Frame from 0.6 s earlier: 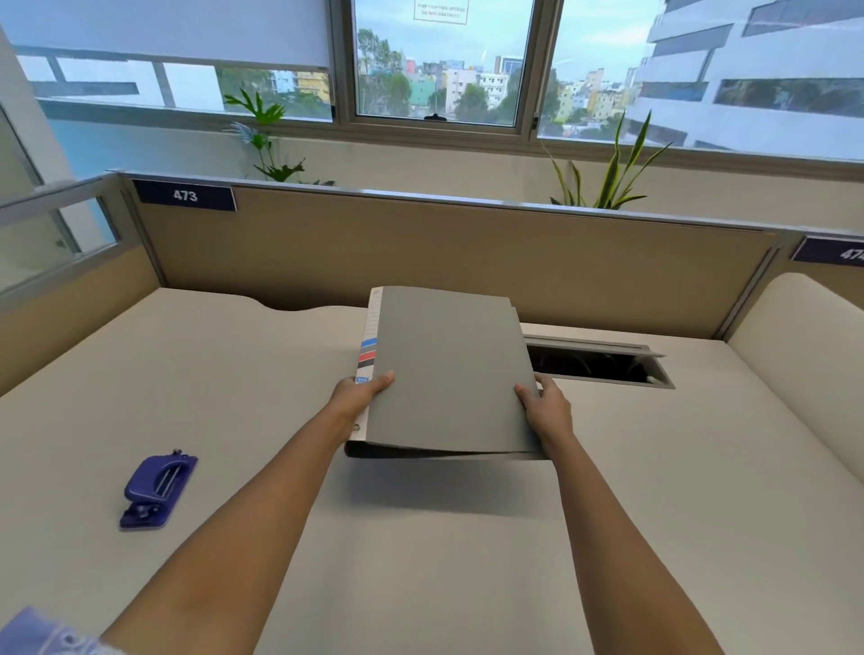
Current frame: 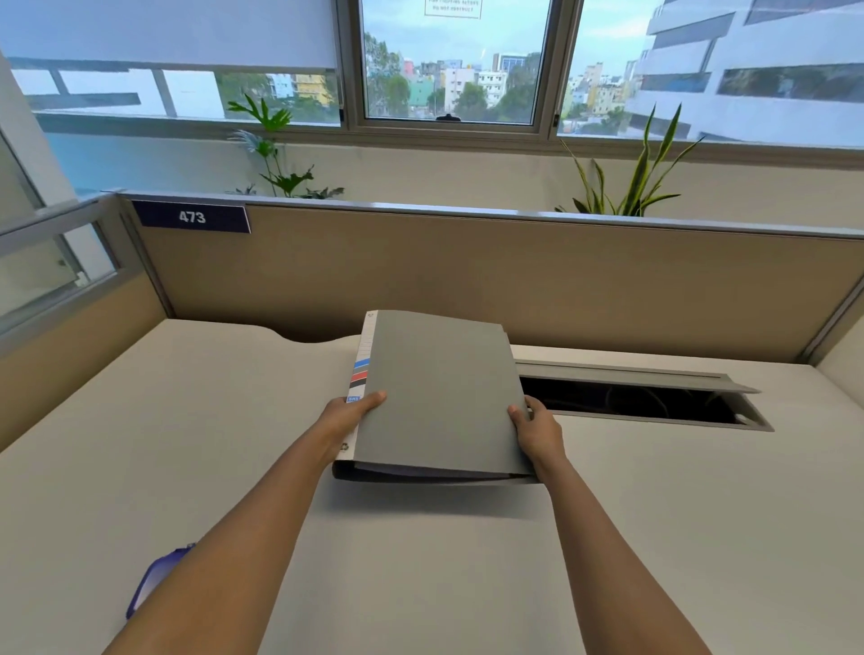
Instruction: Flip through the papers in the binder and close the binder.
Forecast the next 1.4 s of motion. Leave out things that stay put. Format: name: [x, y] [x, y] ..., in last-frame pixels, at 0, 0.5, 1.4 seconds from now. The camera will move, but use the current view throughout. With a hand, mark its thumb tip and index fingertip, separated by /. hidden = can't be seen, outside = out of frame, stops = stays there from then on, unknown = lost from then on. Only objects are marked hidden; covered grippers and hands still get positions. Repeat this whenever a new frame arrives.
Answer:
grey ring binder: [436, 396] [406, 388] [399, 399]
left hand: [385, 392]/[377, 402] [355, 384]/[347, 396] [347, 389]/[323, 376]
right hand: [511, 407]/[523, 398] [478, 395]/[489, 386] [469, 410]/[486, 395]

